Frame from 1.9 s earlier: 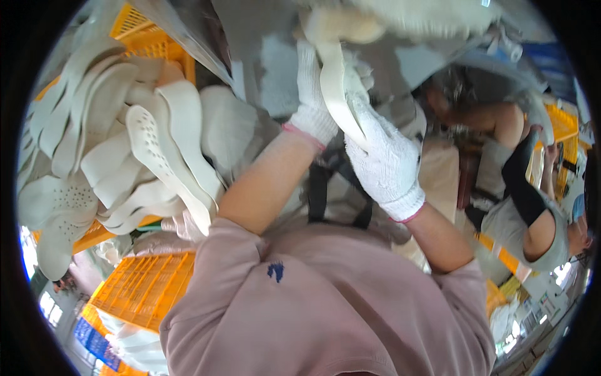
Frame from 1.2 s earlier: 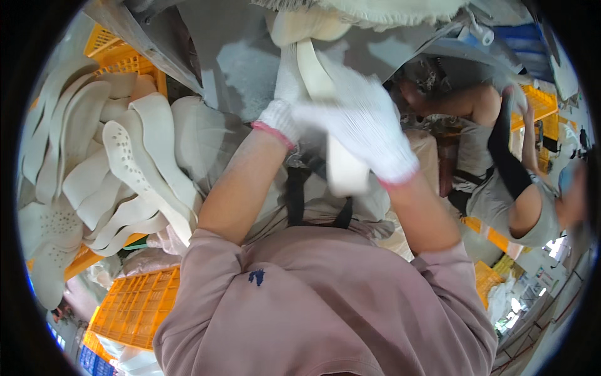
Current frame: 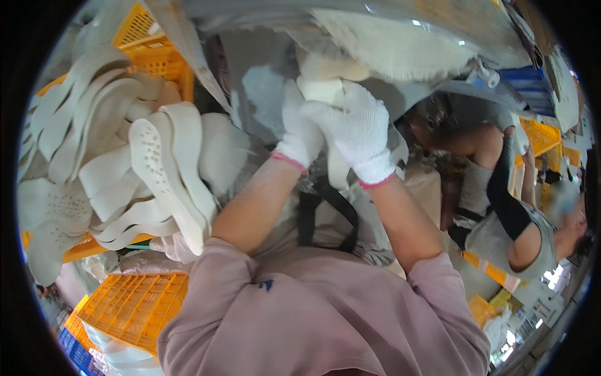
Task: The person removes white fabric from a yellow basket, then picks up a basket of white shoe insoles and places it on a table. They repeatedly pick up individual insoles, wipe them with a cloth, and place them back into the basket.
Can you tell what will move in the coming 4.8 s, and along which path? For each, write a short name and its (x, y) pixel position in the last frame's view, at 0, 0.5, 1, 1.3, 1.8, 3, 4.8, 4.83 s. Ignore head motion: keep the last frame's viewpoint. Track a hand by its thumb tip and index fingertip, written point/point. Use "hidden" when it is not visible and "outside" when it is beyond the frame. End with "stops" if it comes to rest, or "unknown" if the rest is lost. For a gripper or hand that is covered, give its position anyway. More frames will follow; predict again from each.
white perforated insole: (331, 122) (329, 107) (340, 134) (348, 139) (417, 182) hidden hidden hidden
white perforated insole: (164, 186) (164, 186) (164, 186) (164, 186) (164, 186) (305, 158) (369, 69) (359, 71)
white perforated insole: (190, 162) (190, 162) (190, 162) (190, 162) (190, 162) (136, 217) (174, 182) (174, 182)
left hand: (289, 79)/(314, 76) (280, 67)/(312, 67) (288, 71)/(316, 68) (297, 85)/(332, 85) (338, 170)/(336, 145) (161, 210)/(118, 182) (362, 58)/(345, 54) (354, 61)/(331, 55)
right hand: (304, 110)/(325, 89) (329, 150)/(339, 111) (348, 162)/(348, 147) (347, 199)/(355, 181) (407, 235)/(413, 231) (340, 207)/(324, 174) (391, 84)/(410, 76) (388, 78)/(403, 73)

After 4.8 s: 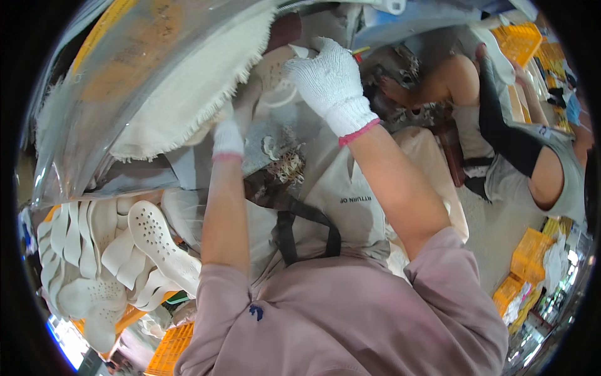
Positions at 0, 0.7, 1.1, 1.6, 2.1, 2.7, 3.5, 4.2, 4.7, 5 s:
white perforated insole: (274, 80) (263, 148) (249, 123) (264, 154) (247, 129) (272, 162) (294, 152) hidden hidden hidden
white perforated insole: (164, 250) (164, 250) (164, 250) (164, 250) (164, 250) (164, 250) (164, 250) (140, 269) (346, 111) (263, 108)
left hand: (259, 76)/(245, 78) (223, 109)/(253, 98) (239, 107)/(247, 98) (238, 99)/(245, 85) (235, 112)/(253, 101) (222, 113)/(241, 96) (228, 107)/(249, 91) (145, 258)/(142, 253) (298, 83)/(304, 77) (248, 115)/(242, 101)
right hand: (297, 73)/(318, 56) (269, 168)/(253, 138) (242, 139)/(243, 117) (229, 185)/(231, 148) (230, 174)/(236, 133) (224, 169)/(226, 131) (328, 182)/(322, 163) (344, 219)/(339, 176) (344, 153)/(354, 108) (283, 77)/(294, 60)

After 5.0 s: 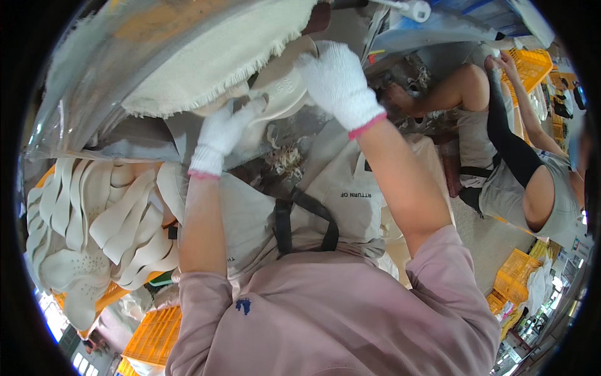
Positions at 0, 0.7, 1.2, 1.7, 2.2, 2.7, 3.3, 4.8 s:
white perforated insole: (277, 92) (284, 82) (293, 112) (260, 116) (254, 146) (253, 115) (273, 158) (278, 131)
left hand: (260, 98)/(255, 85) (275, 85)/(268, 84) (262, 88)/(297, 84) (253, 91)/(262, 83) (238, 75)/(257, 69) (227, 81)/(247, 72) (222, 87)/(245, 70) (248, 97)/(254, 97)
right hand: (303, 64)/(314, 50) (300, 64)/(320, 52) (323, 143)/(303, 119) (262, 131)/(261, 105) (238, 163)/(238, 120) (244, 156)/(261, 123) (232, 146)/(240, 113) (281, 153)/(276, 137)

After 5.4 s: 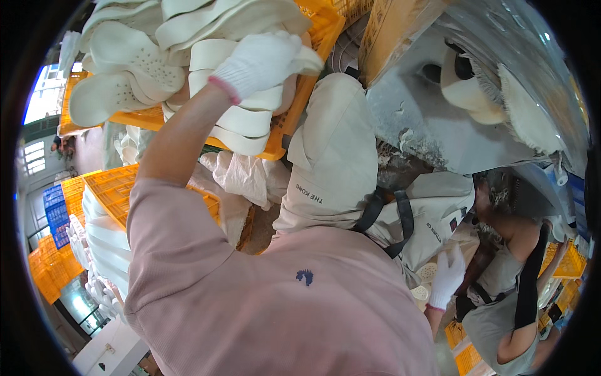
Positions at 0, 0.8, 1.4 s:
white perforated insole: (246, 56) (323, 285) (445, 204)
white perforated insole: (252, 94) (285, 123) (237, 77)
left hand: (290, 64)/(286, 44) (277, 117)/(270, 99) (320, 141)/(280, 111)
right hand: (443, 252)/(454, 243) (391, 260)/(402, 237) (467, 247)/(473, 228)

